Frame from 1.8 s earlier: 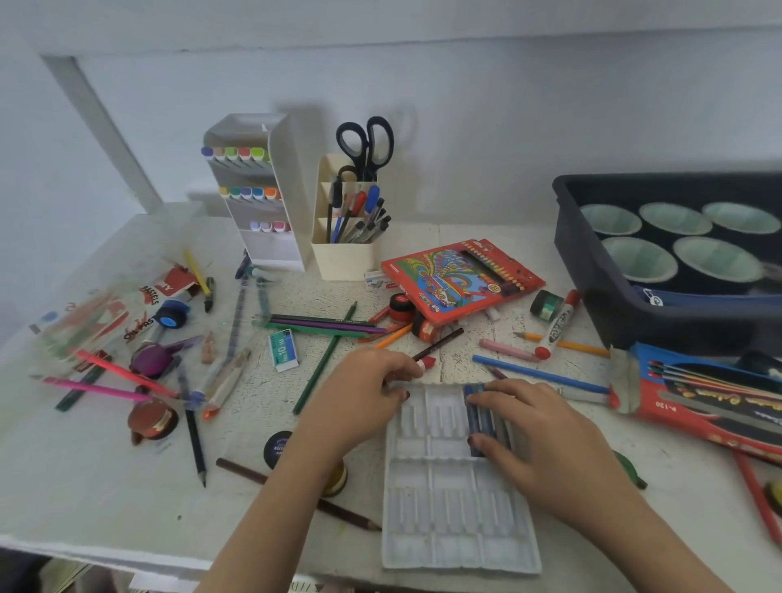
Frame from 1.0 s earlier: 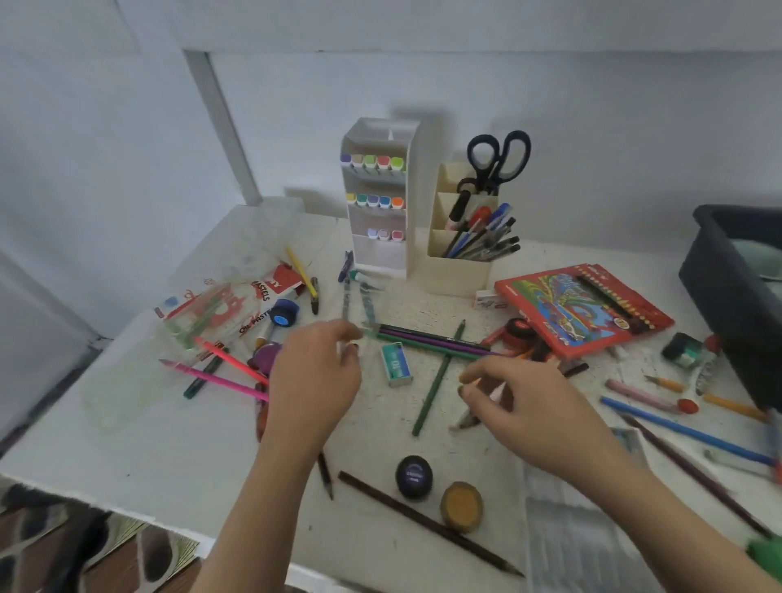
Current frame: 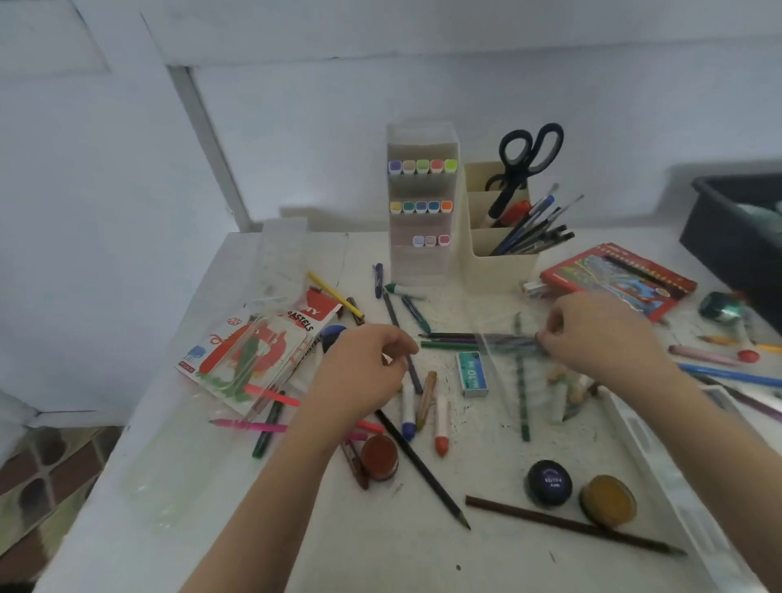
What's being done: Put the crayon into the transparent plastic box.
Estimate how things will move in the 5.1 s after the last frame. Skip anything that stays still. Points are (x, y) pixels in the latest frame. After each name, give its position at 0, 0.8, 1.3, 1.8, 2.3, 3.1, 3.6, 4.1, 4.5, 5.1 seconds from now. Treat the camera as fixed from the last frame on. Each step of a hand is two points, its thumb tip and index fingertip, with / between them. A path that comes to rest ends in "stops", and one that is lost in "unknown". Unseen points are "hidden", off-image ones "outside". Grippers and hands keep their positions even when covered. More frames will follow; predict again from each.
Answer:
clear ridged plastic lid: (519, 373) (516, 346) stops
orange crayon: (392, 376) (392, 376) (393, 377) (470, 331) (673, 377) (726, 412) (745, 420) (764, 429) (778, 416) (778, 416)
ochre crayon: (426, 399) (423, 413) (432, 388) (583, 358) (743, 394) (721, 428) (727, 429) (731, 429) (719, 406) (719, 406)
left hand: (402, 350)/(422, 344) (386, 356)/(405, 354) (387, 368)/(406, 370) (461, 334)/(470, 331) (658, 378)/(659, 383) (692, 412)/(689, 407) (698, 404)/(695, 404) (681, 421)/(678, 402) (674, 406)/(673, 396) (437, 337)/(439, 339)
right hand: (541, 324)/(554, 329) (434, 390)/(408, 394) (442, 380)/(434, 377) (587, 377)/(584, 370) (729, 399)/(739, 394) (693, 425)/(719, 415) (704, 409)/(713, 411) (705, 408)/(713, 411) (677, 389)/(698, 402) (459, 318)/(470, 321)

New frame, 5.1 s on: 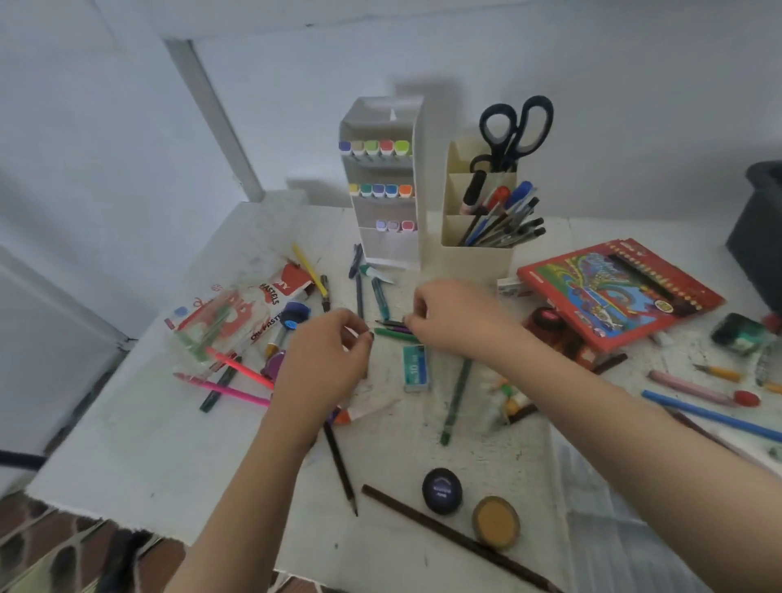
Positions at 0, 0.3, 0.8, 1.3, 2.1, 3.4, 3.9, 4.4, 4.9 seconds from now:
dark blue crayon: (356, 260) (356, 260) (355, 260) (347, 283) (588, 443) (600, 477) (598, 470) stops
teal green crayon: (380, 298) (375, 283) (392, 264) (475, 298) (637, 472) (611, 459) (608, 462) (608, 458) (608, 455)
left hand: (369, 327)/(371, 330) (330, 272)/(332, 271) (355, 253)/(348, 268) (352, 269)/(351, 282) (577, 447)/(613, 449) (591, 471)/(612, 475) (577, 484)/(614, 488) (504, 415)/(541, 386) (237, 385)/(267, 366)
right hand: (402, 310)/(418, 314) (365, 281)/(378, 281) (380, 270)/(391, 281) (467, 305)/(471, 298) (638, 482)/(655, 487) (641, 492)/(619, 494) (643, 494)/(615, 489) (597, 445)/(574, 437) (340, 361)/(332, 340)

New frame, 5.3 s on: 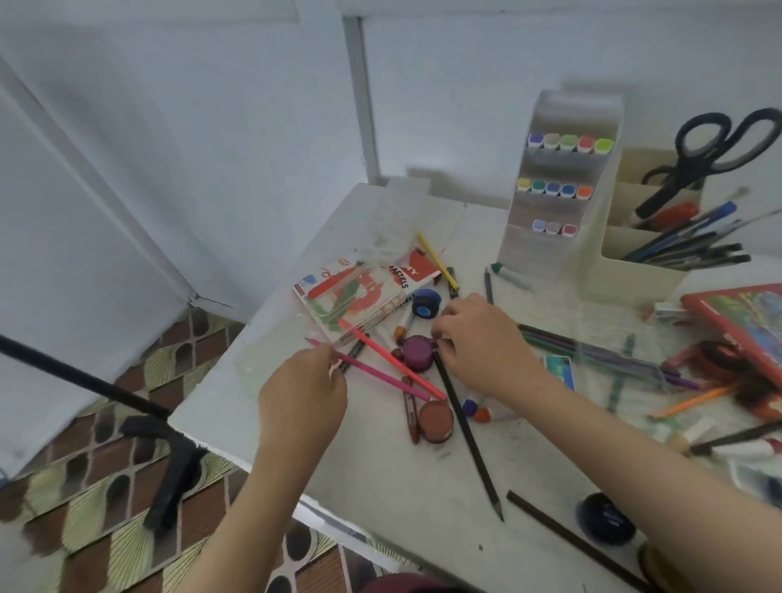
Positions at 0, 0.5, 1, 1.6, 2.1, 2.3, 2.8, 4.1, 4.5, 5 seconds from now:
dark green crayon: (352, 353) (352, 366) (468, 360) (764, 469) (755, 488) (751, 495) (744, 510) hidden (747, 492) (747, 492)
purple crayon: (444, 339) (446, 336) (597, 349) outside outside outside outside hidden (766, 502) (766, 502)
left hand: (331, 362)/(334, 354) (352, 357)/(355, 349) (437, 326)/(445, 346) (770, 467)/outside outside outside (731, 525)/(747, 494) (495, 419)/(514, 397) (389, 409)/(387, 413) (413, 397)/(414, 413)
right hand: (439, 327)/(431, 327) (457, 335)/(461, 332) (618, 342)/(601, 346) outside outside outside outside (645, 436)/(625, 419) (550, 439)/(527, 423) (568, 437)/(548, 427)

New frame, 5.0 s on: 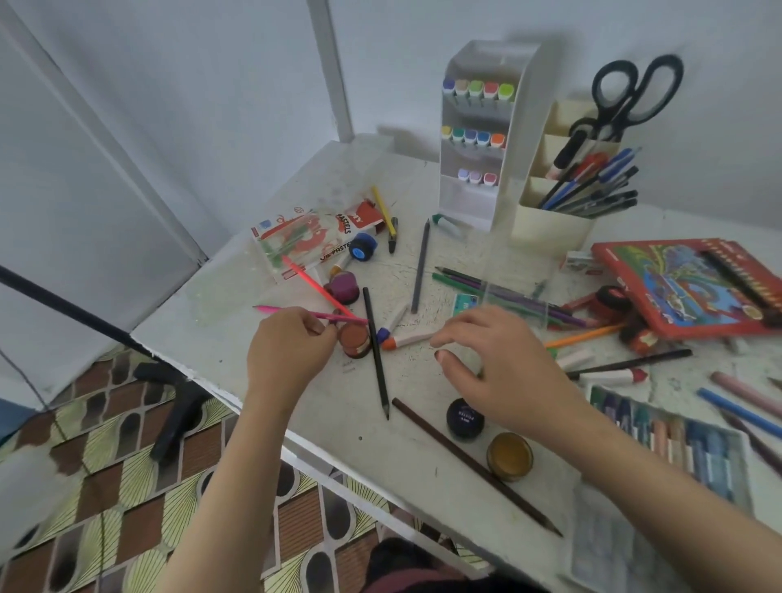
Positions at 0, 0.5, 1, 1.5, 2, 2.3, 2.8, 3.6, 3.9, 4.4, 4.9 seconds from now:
brown crayon: (331, 322) (383, 307) (569, 371) (727, 515) outside outside outside outside stops
white crayon: outside outside outside outside outside outside outside outside outside outside (776, 446)
left hand: (330, 322)/(327, 334) (384, 307)/(393, 302) (573, 375)/(581, 347) (700, 473)/(734, 434) (745, 478)/(773, 474) (716, 464)/(752, 468) (699, 457)/(729, 456) outside outside outside (771, 478)/(772, 481)
right hand: (437, 350)/(426, 344) (471, 347)/(458, 332) (573, 381)/(564, 363) (714, 491)/(737, 516) (751, 567)/outside (743, 546)/outside (728, 559)/outside outside outside outside outside

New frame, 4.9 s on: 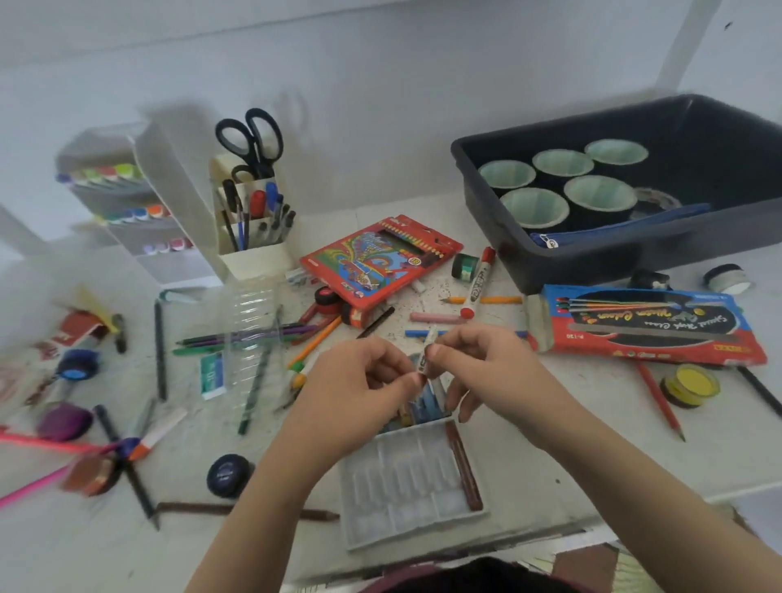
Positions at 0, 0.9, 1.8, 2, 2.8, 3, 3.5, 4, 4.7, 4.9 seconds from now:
white crayon: (428, 351) (447, 474) stops
red and blue watercolour box: (644, 325) (644, 325) (623, 319) (629, 324) (516, 312) (489, 314) (502, 316) (488, 315) stops
light green crayon: hidden hidden hidden hidden (692, 305) (688, 303) (653, 297) (604, 287) (427, 446) (434, 467)
left hand: (420, 377)/(419, 380) (412, 389)/(418, 384) (544, 315)/(546, 323) (571, 313)/(559, 331) (439, 291)/(437, 303) (411, 286)/(410, 293) (419, 278)/(420, 273) (377, 295)/(383, 296) (306, 334)/(313, 331) (321, 330)/(326, 329)
right hand: (425, 349)/(428, 365) (421, 449)/(475, 447) (608, 319)/(624, 323) (687, 320)/(709, 315) (725, 303)/(692, 291) (706, 298)/(689, 291) (698, 281)/(691, 265) (598, 277)/(608, 275) (459, 500)/(444, 504) (467, 511)/(430, 515)

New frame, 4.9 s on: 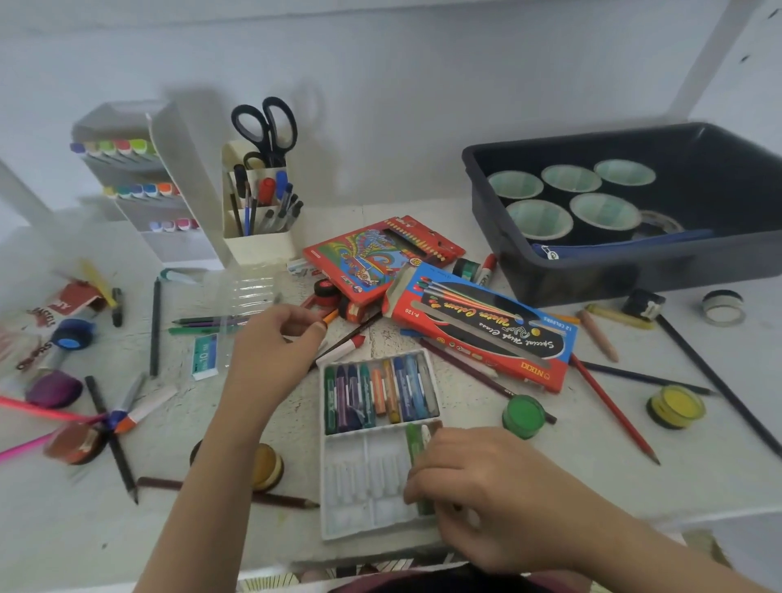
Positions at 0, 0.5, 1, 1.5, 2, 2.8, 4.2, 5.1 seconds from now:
yellow crayon: (620, 317) (620, 317) (620, 317) (613, 315) (636, 301) (685, 272) (407, 463) (403, 478)
peach crayon: (599, 335) (599, 335) (599, 335) (599, 335) (609, 351) (644, 334) (381, 458) (391, 475)
left hand: (319, 319)/(323, 319) (325, 317)/(330, 316) (440, 305)/(447, 307) (593, 288)/(596, 295) (596, 320)/(612, 324) (636, 331)/(636, 323) (388, 450)/(370, 430) (394, 466)/(368, 437)
right hand: (446, 510)/(410, 511) (414, 493)/(410, 451) (522, 364)/(511, 341) (642, 307)/(618, 294) (623, 310)/(629, 310) (679, 284)/(687, 269) (417, 485)/(392, 478) (393, 489)/(377, 438)

